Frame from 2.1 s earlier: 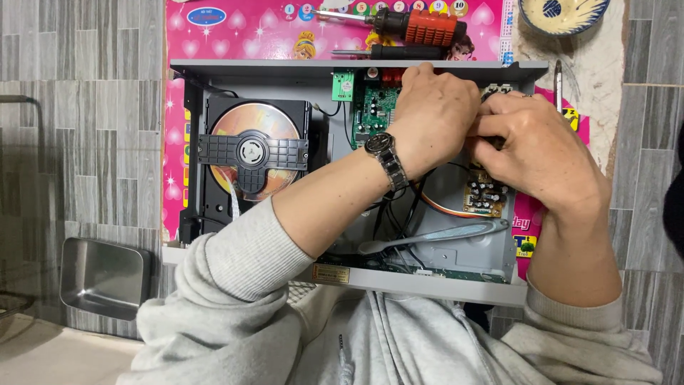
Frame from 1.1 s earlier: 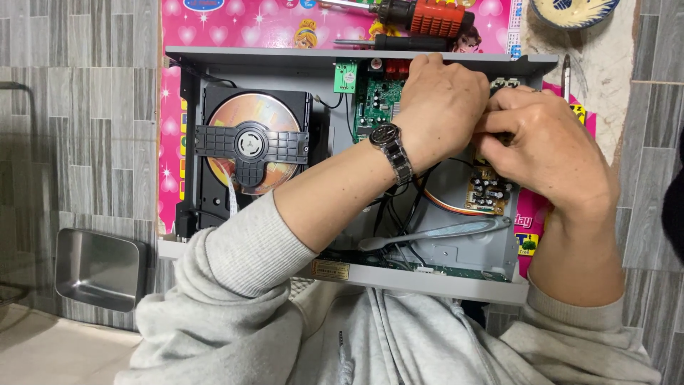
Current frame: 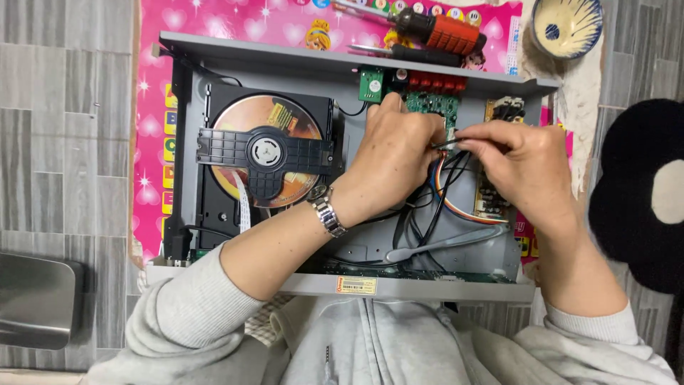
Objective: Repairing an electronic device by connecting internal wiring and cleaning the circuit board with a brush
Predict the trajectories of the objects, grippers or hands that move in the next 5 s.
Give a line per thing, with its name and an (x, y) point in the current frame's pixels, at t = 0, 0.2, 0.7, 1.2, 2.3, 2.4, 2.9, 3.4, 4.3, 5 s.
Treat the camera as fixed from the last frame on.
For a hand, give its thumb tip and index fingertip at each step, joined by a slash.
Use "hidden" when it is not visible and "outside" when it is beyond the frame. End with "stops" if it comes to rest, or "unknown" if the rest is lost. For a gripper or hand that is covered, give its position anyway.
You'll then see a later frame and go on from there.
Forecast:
left hand: (435, 151)/(438, 145) (434, 149)/(431, 147) (416, 148)/(419, 150) (420, 143)/(421, 145) (420, 141)/(418, 147) (426, 140)/(422, 143) (430, 137)/(425, 142) (431, 139)/(424, 143) (426, 137)/(426, 141) (432, 143)/(445, 126)
right hand: (460, 142)/(459, 136) (459, 140)/(462, 136) (463, 140)/(472, 129) (458, 135)/(466, 130) (457, 139)/(460, 132) (457, 138)/(463, 132) (458, 136)/(460, 131) (455, 140)/(460, 132) (463, 125)/(467, 121) (480, 127)/(461, 129)

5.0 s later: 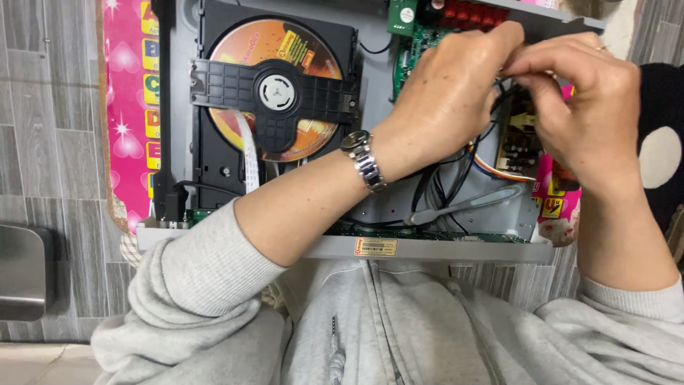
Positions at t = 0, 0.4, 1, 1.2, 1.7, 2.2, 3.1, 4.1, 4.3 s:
thin black wire with small plug: (499, 78) (514, 81) hidden hidden hidden (498, 97) (499, 97) hidden hidden
left hand: (475, 88)/(497, 66) (508, 83)/(502, 81) (511, 94)/(501, 95) (520, 101)/(499, 89) (516, 89)/(503, 94) (455, 96)/(457, 98) (458, 94)/(456, 103) (485, 87)/(481, 100) (501, 88)/(489, 105)
right hand: (529, 71)/(509, 72) (518, 87)/(552, 46) (514, 84)/(535, 50) (512, 80)/(535, 48) (517, 83)/(532, 51) (524, 111)/(516, 104) (522, 108)/(515, 102) (527, 112)/(526, 116) (533, 113)/(536, 126)

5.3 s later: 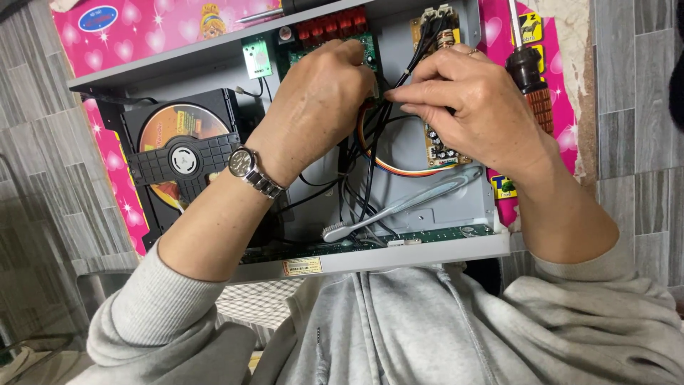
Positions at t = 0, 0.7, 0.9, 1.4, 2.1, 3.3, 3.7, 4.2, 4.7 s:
thin black wire with small plug: (383, 90) hidden hidden hidden (382, 86) (371, 95) (363, 93) stops
left hand: (357, 92)/(349, 101) (392, 85)/(381, 104) (388, 79)/(385, 95) (393, 73)/(397, 97) (359, 98)/(355, 118) (343, 111)/(358, 52) (301, 121)/(308, 59) (287, 109)/(304, 91) (218, 73)/(238, 66)
right hand: (401, 100)/(390, 95) (405, 95)/(407, 102) (402, 99)/(403, 99) (401, 94)/(406, 104) (393, 98)/(387, 92) (393, 87)/(395, 88) (384, 89)/(374, 89) (378, 87)/(370, 81) (372, 90)/(371, 87)

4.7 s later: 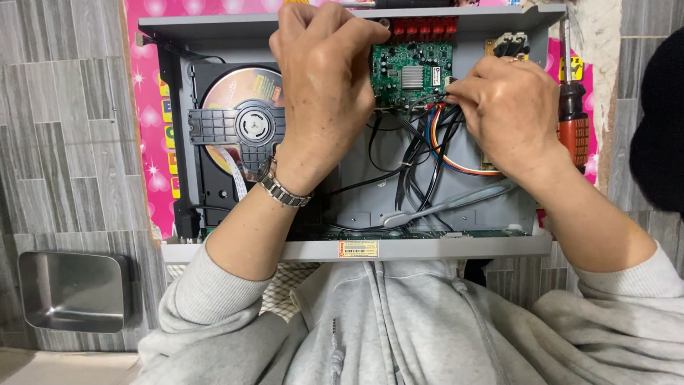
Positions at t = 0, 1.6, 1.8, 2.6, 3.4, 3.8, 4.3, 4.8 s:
black cable with white connector: (374, 134) (370, 127) (369, 127) (375, 113) stops
left hand: (357, 39)/(385, 35) (366, 105)/(355, 115) (365, 91)/(356, 97) (367, 98)/(357, 121) (369, 95)/(353, 124) (375, 104)/(355, 124) (372, 93)/(356, 120) (378, 100)/(356, 123)
right hand: (448, 92)/(449, 90) (398, 113)/(387, 98) (393, 113)/(384, 103) (401, 103)/(384, 104) (406, 104)/(390, 106) (406, 104)/(388, 106) stops

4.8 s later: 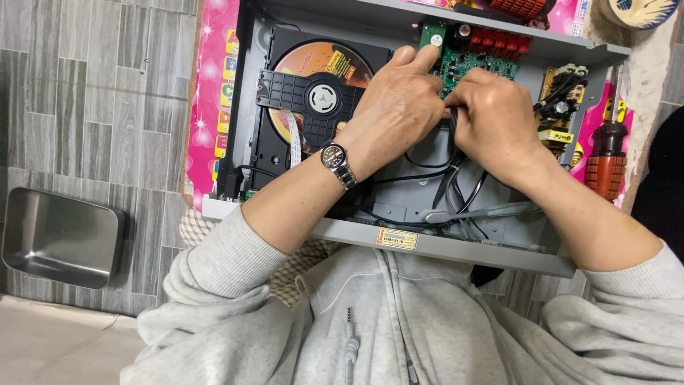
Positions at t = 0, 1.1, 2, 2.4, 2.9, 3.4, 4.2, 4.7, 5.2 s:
gray-blue toothbrush: (481, 213) (481, 213) (468, 213) (539, 188) (510, 178) (515, 164) (529, 144) (532, 147) (512, 158)
black cable with white connector: (447, 114) (437, 119) (487, 164) (465, 160) (459, 146) (455, 134) (467, 137) (476, 131) (483, 126)
left hand: (441, 102)/(417, 120) (434, 102)/(414, 117) (492, 173)/(511, 154) (469, 163)/(479, 147) (467, 156)/(475, 136) (468, 140)/(473, 119) (476, 143)/(478, 101) (478, 130)/(475, 97) (483, 129)/(481, 132)
right hand: (465, 108)/(449, 105) (462, 109)/(450, 105) (481, 235)/(482, 215) (566, 200)/(545, 183) (520, 173)/(505, 150) (519, 154)/(515, 127) (542, 146)/(531, 122) (550, 148)/(547, 124) (536, 153)/(532, 130)

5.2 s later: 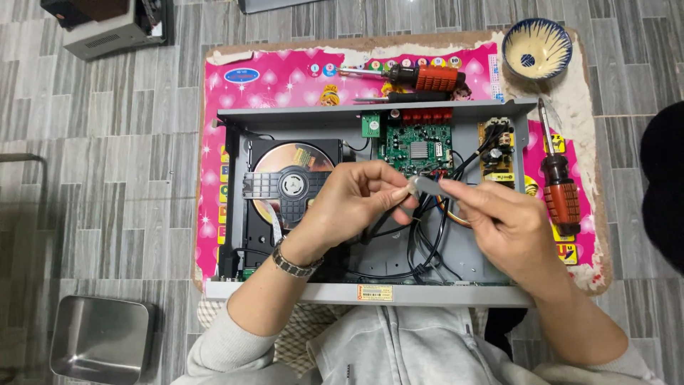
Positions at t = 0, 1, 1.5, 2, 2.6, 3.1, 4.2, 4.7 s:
gray-blue toothbrush: (468, 203) (459, 221) (466, 219) (475, 204) (472, 199) (484, 186) (477, 193) (486, 197)
black cable with white connector: (407, 189) (400, 206) (401, 196) (385, 172) stops
left hand: (407, 192)/(408, 194) (408, 202)/(409, 209) (403, 193)/(405, 198) (385, 170)/(386, 173) stops
right hand: (458, 203)/(445, 186) (463, 216)/(447, 202) (458, 216)/(443, 202) (450, 199)/(431, 183) (430, 196)/(414, 178) (446, 182)/(415, 172) (435, 191)/(411, 173) (440, 190)/(415, 174)

